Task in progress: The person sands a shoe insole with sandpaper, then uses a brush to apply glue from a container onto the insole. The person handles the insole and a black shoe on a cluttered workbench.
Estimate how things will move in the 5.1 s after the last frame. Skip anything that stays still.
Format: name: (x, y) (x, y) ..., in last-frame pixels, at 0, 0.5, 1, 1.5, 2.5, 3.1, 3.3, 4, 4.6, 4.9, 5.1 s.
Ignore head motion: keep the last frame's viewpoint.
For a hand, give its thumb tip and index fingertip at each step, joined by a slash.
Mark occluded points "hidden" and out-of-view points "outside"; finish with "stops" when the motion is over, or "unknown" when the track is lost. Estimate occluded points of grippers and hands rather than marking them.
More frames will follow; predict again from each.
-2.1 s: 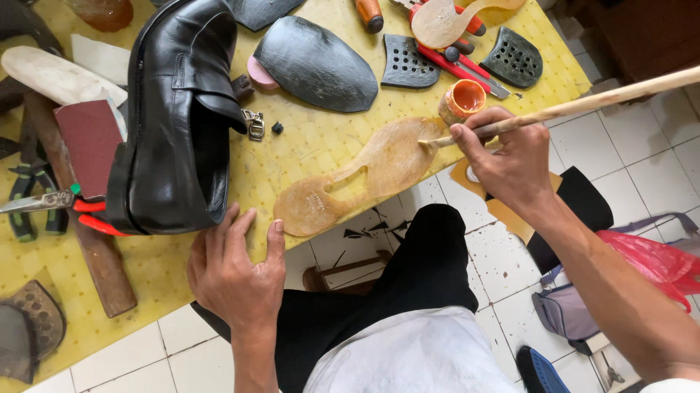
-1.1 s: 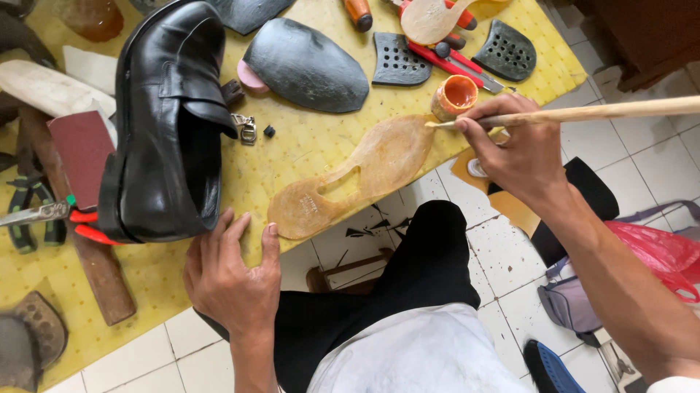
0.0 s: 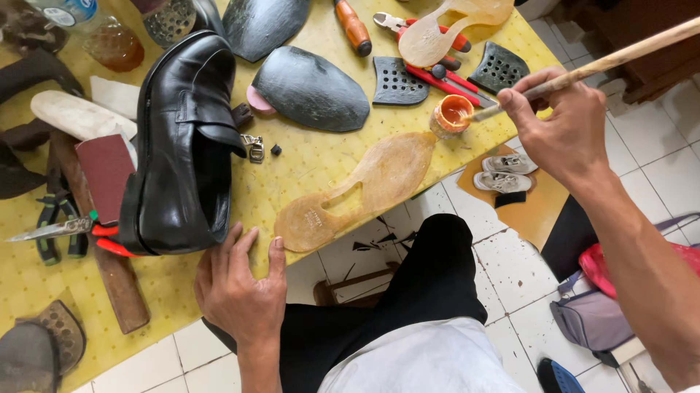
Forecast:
long wooden glue brush: (591, 69) (521, 131) (517, 139) (532, 181) (588, 78) (559, 113) (545, 124) (531, 165) (527, 168) (559, 130) (540, 132)
right hand: (497, 94)/(507, 104) (398, 149)/(402, 145) (388, 152)/(394, 147) (408, 153)/(413, 148) (493, 85)/(498, 93) (445, 123)/(449, 126) (430, 133)/(433, 137) (387, 165)/(388, 161) (393, 164)/(397, 160) (443, 120)/(446, 125) (423, 140)/(425, 142)

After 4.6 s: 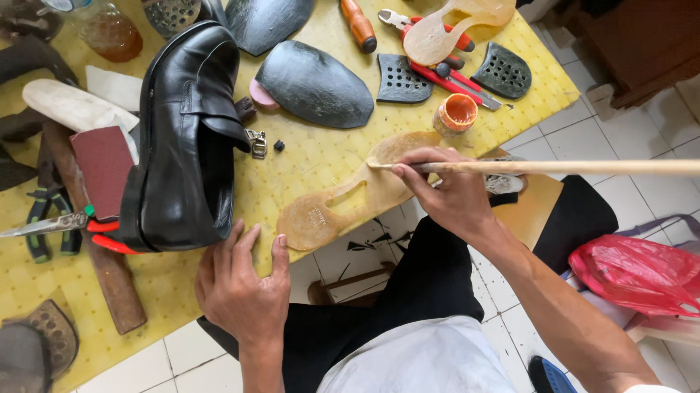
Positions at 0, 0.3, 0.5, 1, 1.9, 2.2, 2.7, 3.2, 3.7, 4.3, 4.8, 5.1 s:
long wooden glue brush: (536, 167) (568, 130) (548, 132) (570, 145) (590, 73) (579, 95) (539, 148) (525, 129) (526, 122) (545, 155) (567, 160) (566, 173)
right hand: (400, 161)/(404, 158) (451, 118)/(454, 123) (430, 138)/(432, 140) (450, 137)/(454, 141) (496, 87)/(500, 92) (498, 120)/(496, 127) (435, 169)/(438, 175) (406, 167)/(408, 168) (391, 156)/(392, 155) (423, 183)/(423, 182) (449, 180)/(447, 177) (458, 176)/(458, 176)

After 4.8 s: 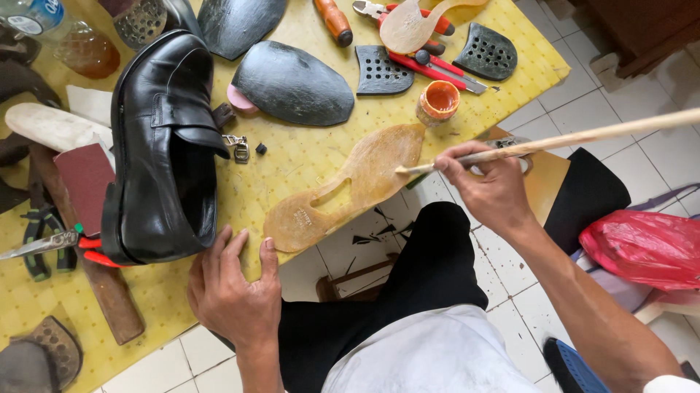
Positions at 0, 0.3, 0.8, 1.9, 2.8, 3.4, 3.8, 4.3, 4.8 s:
long wooden glue brush: (552, 143) (552, 156) (534, 160) (535, 137) (528, 200) (471, 239) (460, 246) (454, 240) (446, 237)
left hand: (262, 238)/(245, 237) (263, 238)/(245, 236) (262, 237)/(245, 236) (261, 238)/(245, 236) (263, 239)/(245, 236) (218, 278)/(216, 262) (318, 306)/(300, 297) (351, 232)/(327, 207) (346, 231)/(327, 206)
right hand: (434, 172)/(432, 169) (443, 167)/(443, 166) (414, 163)/(416, 160) (408, 131)/(409, 130) (437, 203)/(432, 203) (415, 243)/(411, 244) (412, 241)/(407, 240) (410, 241)/(405, 240) (407, 239)/(400, 240)

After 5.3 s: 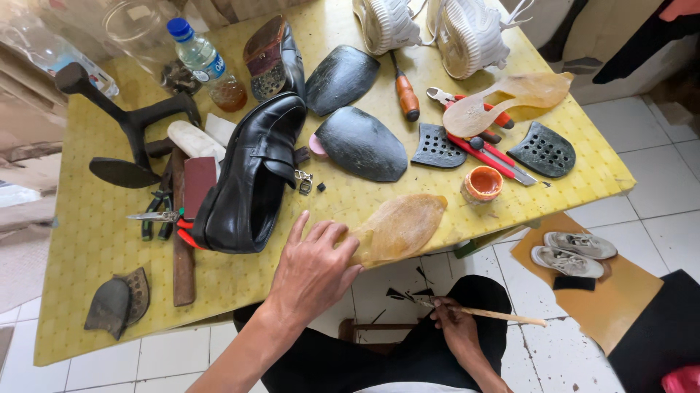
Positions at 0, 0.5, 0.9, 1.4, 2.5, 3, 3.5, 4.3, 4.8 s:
long wooden glue brush: (480, 312) (485, 309) (490, 307) (495, 309) (494, 307) (490, 306) (498, 320) (437, 244) (432, 234)
translucent tan shoe insole: (376, 235) (360, 237) (336, 244) (263, 238) (173, 186) (173, 188) (178, 185) stops
left hand: (359, 270)/(350, 249) (344, 275)/(333, 263) (333, 270)/(313, 268) (261, 281)/(227, 265) (190, 209)/(144, 194) (191, 212)/(127, 177) (203, 239)/(146, 212) (233, 286)/(217, 266) (235, 270)/(255, 251)
right hand: (437, 302)/(431, 301) (440, 300)/(434, 301) (442, 298)/(436, 298) (445, 301)/(439, 301) (445, 298)/(441, 302) (445, 300)/(440, 301) (444, 308)/(439, 304) (417, 205)/(417, 191) (416, 202)/(415, 191)

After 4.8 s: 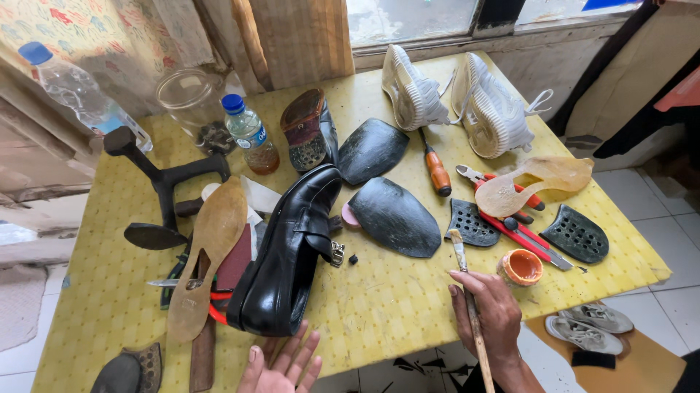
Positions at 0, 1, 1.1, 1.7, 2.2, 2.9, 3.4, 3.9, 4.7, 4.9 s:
long wooden glue brush: (474, 322) (473, 326) (473, 327) (472, 327) (472, 327) (473, 329) (473, 329) (473, 329) (475, 342) (477, 343)
left hand: (255, 349)/(278, 326) (244, 315)/(271, 288) (247, 311)/(274, 284) (255, 306)/(272, 282) (256, 306)/(277, 282) (258, 307)/(279, 282) (259, 307)/(278, 282) (259, 308)/(277, 282) (332, 351)/(329, 324) (300, 365)/(305, 339)

